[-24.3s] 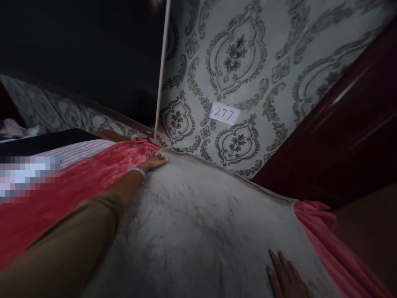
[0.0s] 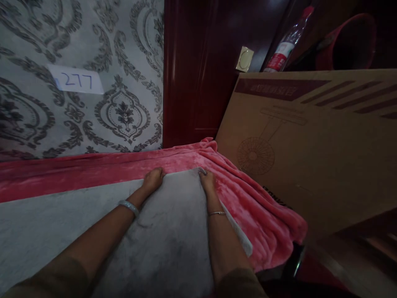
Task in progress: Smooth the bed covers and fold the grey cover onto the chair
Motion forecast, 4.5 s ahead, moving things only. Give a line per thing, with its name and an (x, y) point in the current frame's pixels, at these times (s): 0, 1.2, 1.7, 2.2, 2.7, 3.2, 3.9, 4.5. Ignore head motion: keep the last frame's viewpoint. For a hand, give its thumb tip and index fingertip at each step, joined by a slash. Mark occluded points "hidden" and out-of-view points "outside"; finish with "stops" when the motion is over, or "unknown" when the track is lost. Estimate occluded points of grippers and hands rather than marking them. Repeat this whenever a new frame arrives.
grey plush cover: (115, 244) (108, 240) (105, 251) (105, 253) (102, 256) (59, 285) outside outside
left hand: (164, 173)/(164, 176) (158, 175)/(159, 177) (148, 178)/(146, 181) (146, 178)/(146, 179) unknown
right hand: (200, 173)/(199, 174) (198, 173)/(202, 171) (213, 189)/(214, 195) (220, 196)/(221, 201) (228, 209)/(229, 213) (226, 210)/(230, 204) (193, 190)/(197, 181) unknown

